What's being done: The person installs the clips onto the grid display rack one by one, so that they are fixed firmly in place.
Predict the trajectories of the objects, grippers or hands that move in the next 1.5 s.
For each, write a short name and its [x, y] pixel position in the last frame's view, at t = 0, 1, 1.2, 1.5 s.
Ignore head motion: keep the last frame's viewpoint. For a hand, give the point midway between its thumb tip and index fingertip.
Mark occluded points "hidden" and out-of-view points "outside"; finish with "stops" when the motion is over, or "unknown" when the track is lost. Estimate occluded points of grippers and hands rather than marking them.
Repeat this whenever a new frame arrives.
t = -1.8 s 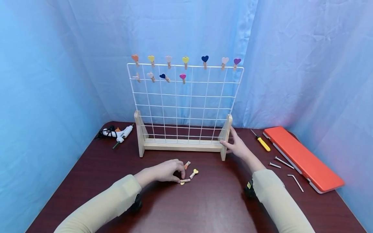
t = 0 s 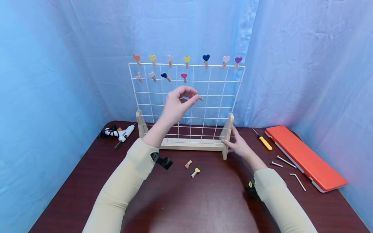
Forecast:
yellow heart wooden clip: [199, 98] [203, 79] stops
left hand: [201, 96] [207, 75] stops

